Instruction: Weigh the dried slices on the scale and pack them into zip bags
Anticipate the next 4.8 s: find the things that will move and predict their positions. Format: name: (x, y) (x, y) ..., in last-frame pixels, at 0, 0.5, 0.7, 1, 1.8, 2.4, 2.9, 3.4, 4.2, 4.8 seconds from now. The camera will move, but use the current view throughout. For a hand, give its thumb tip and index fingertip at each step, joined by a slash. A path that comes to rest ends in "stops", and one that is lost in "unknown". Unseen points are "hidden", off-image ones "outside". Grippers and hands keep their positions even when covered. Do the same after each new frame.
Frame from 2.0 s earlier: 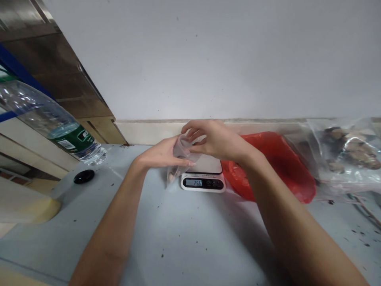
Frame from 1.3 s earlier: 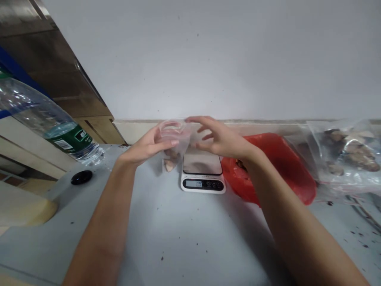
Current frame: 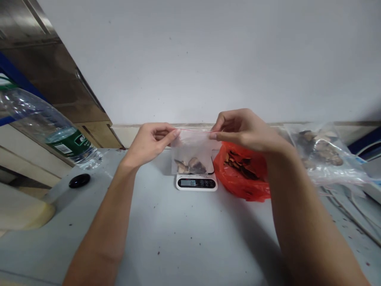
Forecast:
clear zip bag with red seal: (192, 153) (193, 159) (194, 157) (194, 158) (195, 156) (199, 157) (197, 154) (264, 112) (303, 141) (321, 140)
left hand: (188, 130)/(179, 139) (195, 132)/(189, 144) (194, 135)/(191, 142) (193, 136)/(188, 145) (182, 134)/(176, 143) (185, 136)/(179, 145) (194, 132)/(191, 139) (228, 139)/(231, 148) (253, 165)/(254, 173) (236, 162)/(227, 173)
right hand: (203, 140)/(217, 139) (187, 139)/(196, 144) (189, 138)/(198, 144) (186, 141)/(200, 146) (203, 139)/(215, 142) (215, 141)/(223, 144) (213, 153)/(210, 145) (267, 111)/(250, 106) (288, 149)/(284, 131) (287, 119)/(282, 134)

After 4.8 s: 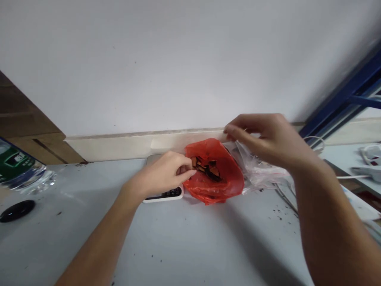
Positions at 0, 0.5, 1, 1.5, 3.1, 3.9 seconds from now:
clear zip bag with red seal: (253, 155) (253, 155) (253, 155) (253, 155) (261, 144) (190, 146)
left hand: (193, 171)/(185, 183) (161, 175)/(155, 181) (169, 163)/(165, 171) (189, 155)/(180, 166) (201, 167)/(196, 175) (180, 136)/(167, 138)
right hand: (222, 130)/(225, 143) (189, 163)/(197, 173) (212, 150)/(211, 157) (228, 137)/(230, 143) (267, 133)/(269, 128) (208, 114)/(196, 138)

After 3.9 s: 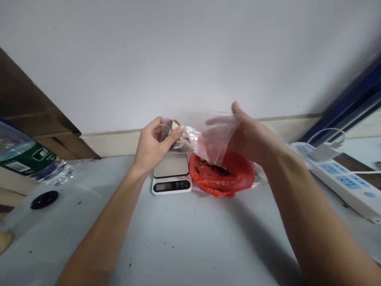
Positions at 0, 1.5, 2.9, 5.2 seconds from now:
clear zip bag with red seal: (201, 137) (190, 150) (219, 129) (131, 177)
left hand: (189, 128)/(176, 131) (181, 144)/(183, 148) (197, 113)/(198, 112) (209, 164)/(215, 165)
right hand: (218, 105)/(205, 131) (206, 142)/(205, 141) (229, 147)/(235, 150) (256, 134)/(257, 130)

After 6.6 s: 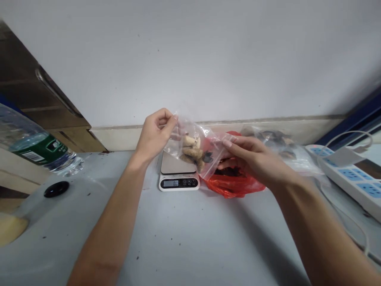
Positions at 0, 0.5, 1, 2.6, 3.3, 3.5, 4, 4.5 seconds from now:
clear zip bag with red seal: (196, 148) (192, 140) (182, 160) (211, 132) (238, 129) (231, 121) (161, 134) (129, 170)
left hand: (179, 117)/(174, 127) (169, 119)/(164, 124) (203, 154)/(192, 156) (184, 120)/(184, 113) (225, 113)/(221, 118) (206, 101)/(203, 108) (145, 119)/(145, 124) (129, 159)/(123, 160)
right hand: (220, 142)/(214, 153) (199, 117)/(212, 133) (186, 151)/(202, 154) (216, 151)/(204, 110) (243, 153)/(239, 144) (235, 146)/(236, 143) (184, 133)/(186, 127) (140, 184)/(138, 189)

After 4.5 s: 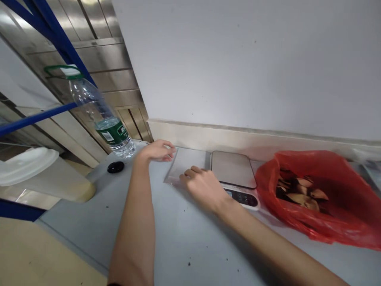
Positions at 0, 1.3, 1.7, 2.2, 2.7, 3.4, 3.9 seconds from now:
clear zip bag with red seal: (186, 165) (199, 170) stops
clear zip bag with red seal: hidden outside outside outside outside (280, 169) (300, 169)
left hand: (181, 153)/(174, 153) (308, 184)/(316, 186) (324, 185)/(332, 187) (322, 175)/(326, 178) (341, 143)/(311, 130) (249, 146)/(242, 127) (287, 169)/(281, 176)

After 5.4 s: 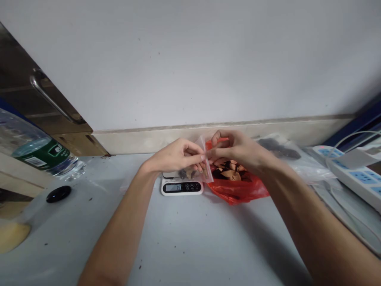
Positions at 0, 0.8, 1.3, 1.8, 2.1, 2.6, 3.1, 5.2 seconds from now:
clear zip bag with red seal: (195, 163) (196, 163) (197, 165) (202, 158) (196, 166) (200, 151) (227, 131) (151, 177)
left hand: (206, 160)/(207, 169) (204, 163)/(205, 170) (201, 163)/(203, 170) (194, 159)/(196, 166) (197, 160)/(200, 168) (196, 131)/(196, 132) (205, 128)/(200, 117) (154, 179)/(156, 157)
right hand: (203, 158)/(215, 149) (208, 161)/(216, 152) (207, 162)/(219, 149) (220, 149)/(226, 144) (213, 151)/(208, 151) (206, 163)/(199, 144) (259, 151)/(262, 156) unknown

